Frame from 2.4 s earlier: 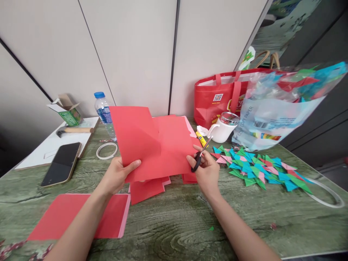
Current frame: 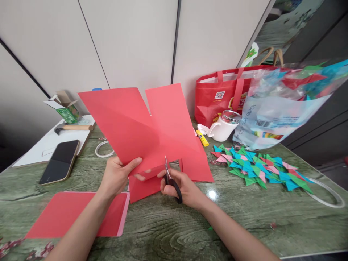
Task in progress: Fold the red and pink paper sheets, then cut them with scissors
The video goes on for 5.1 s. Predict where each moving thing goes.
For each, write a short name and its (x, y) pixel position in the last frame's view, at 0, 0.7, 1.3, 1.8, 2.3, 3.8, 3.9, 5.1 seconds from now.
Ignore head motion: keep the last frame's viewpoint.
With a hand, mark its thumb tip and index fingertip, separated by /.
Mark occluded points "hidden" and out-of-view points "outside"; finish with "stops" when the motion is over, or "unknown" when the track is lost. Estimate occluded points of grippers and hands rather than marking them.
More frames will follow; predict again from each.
red paper sheet: (151, 132) (150, 132) (150, 132) (150, 132) (151, 133) (152, 133) (150, 132) (149, 147)
left hand: (144, 160)/(143, 160) (143, 161)/(143, 161) (144, 161)/(143, 162) (144, 161)/(143, 162) (144, 162)/(144, 164) (146, 164)/(147, 171) (146, 164)/(147, 171) (147, 162)/(145, 166)

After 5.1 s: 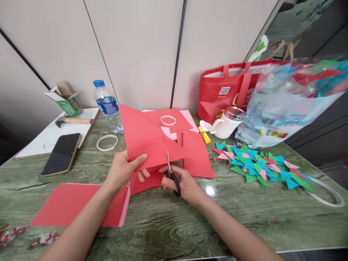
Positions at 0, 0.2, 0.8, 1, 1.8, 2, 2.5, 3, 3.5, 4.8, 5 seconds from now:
left hand: (149, 157)/(147, 160) (148, 156)/(146, 159) (148, 156)/(146, 160) (149, 157)/(147, 161) (149, 157)/(147, 160) (150, 157)/(147, 160) (151, 157)/(148, 161) (153, 160)/(150, 166) (153, 160)/(151, 165) (155, 161)/(152, 172) (155, 161)/(152, 172)
right hand: (161, 180)/(161, 174) (161, 180)/(161, 174) (161, 178)/(162, 176) (161, 181)/(162, 175) (161, 179)/(163, 176) (161, 178)/(163, 176) (161, 177)/(164, 176) (161, 179)/(167, 174) (163, 176)/(165, 173) (164, 173)/(166, 174) (164, 173)/(167, 175)

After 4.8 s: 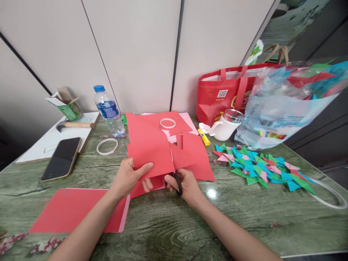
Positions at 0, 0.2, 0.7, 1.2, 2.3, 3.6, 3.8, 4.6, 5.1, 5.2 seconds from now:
black-handled scissors: (175, 173) (175, 173) (175, 174) (166, 184) (186, 160) (223, 146) (203, 151) (177, 166) stops
red paper sheet: (153, 149) (154, 148) (154, 149) (136, 136) (162, 178) (198, 158) (202, 152) stops
left hand: (155, 165)/(152, 176) (155, 165)/(152, 176) (155, 165)/(152, 177) (145, 156)/(146, 165) (162, 171)/(161, 157) (133, 160)/(145, 149) (132, 160)/(144, 149) (140, 158)/(141, 146) stops
right hand: (164, 176)/(166, 178) (164, 177)/(167, 179) (164, 177)/(168, 181) (159, 195)/(158, 190) (177, 160)/(181, 156) (211, 145)/(217, 142) (197, 147)/(199, 145) (168, 171)/(168, 162) stops

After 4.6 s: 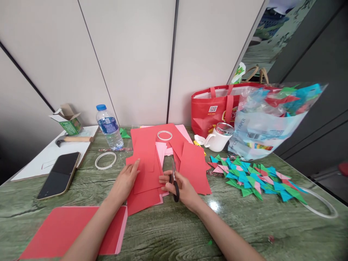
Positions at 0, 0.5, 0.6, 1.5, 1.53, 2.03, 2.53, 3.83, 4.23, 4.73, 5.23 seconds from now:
black-handled scissors: (175, 181) (174, 180) (174, 180) (173, 181) (173, 181) (184, 174) hidden (195, 167) (198, 166) (196, 166) (167, 194)
red paper sheet: (144, 150) (144, 150) (144, 150) (140, 148) (140, 148) (164, 150) (200, 177) (158, 161) (160, 154) (144, 140) (149, 142)
left hand: (139, 172)/(141, 160) (141, 172)/(140, 158) (141, 172)/(140, 158) (137, 170)/(138, 159) (136, 170)/(137, 159) (150, 177)/(146, 165) (165, 200)/(168, 177) (142, 168)/(142, 170) (146, 173)/(148, 171) (138, 166)/(138, 169) (140, 167)/(139, 175)
right hand: (166, 185)/(166, 176) (165, 184)/(166, 176) (165, 184)/(166, 176) (164, 186)/(165, 177) (164, 186)/(165, 177) (177, 175)/(177, 168) (183, 178)/(176, 171) (184, 169)/(189, 161) (186, 167)/(191, 160) (186, 166)/(186, 161) (159, 202)/(159, 194)

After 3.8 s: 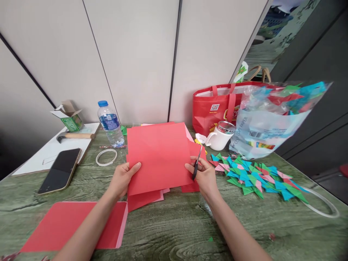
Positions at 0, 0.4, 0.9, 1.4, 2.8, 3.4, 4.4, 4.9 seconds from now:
black-handled scissors: (196, 164) (199, 163) (197, 163) (168, 190) stops
red paper sheet: (159, 157) (161, 151) (145, 136) (150, 138) (157, 139) stops
left hand: (143, 165)/(142, 167) (147, 169)/(149, 168) (139, 162)/(139, 165) (141, 163)/(140, 171) (147, 168)/(146, 179) (146, 168)/(145, 174) (145, 168)/(145, 176) (145, 169)/(145, 183)
right hand: (185, 166)/(190, 159) (187, 164)/(192, 157) (187, 163)/(187, 159) (160, 198)/(160, 190) (161, 195)/(161, 188) (161, 201)/(161, 187) (161, 196)/(162, 187) (162, 194)/(163, 187)

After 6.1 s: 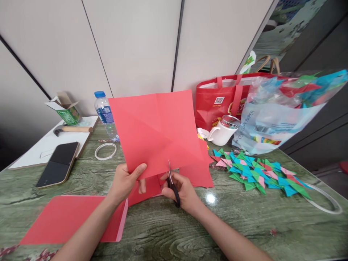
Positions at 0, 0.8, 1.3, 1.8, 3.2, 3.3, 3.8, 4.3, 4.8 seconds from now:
red paper sheet: (160, 135) (161, 137) (161, 139) (162, 145) (147, 153) stops
left hand: (146, 165)/(146, 180) (147, 166)/(145, 184) (147, 166)/(145, 184) (146, 163)/(150, 161) (147, 170)/(147, 160) (147, 170)/(147, 160) (148, 171)/(148, 160) (147, 170)/(148, 162) (148, 172)/(149, 163)

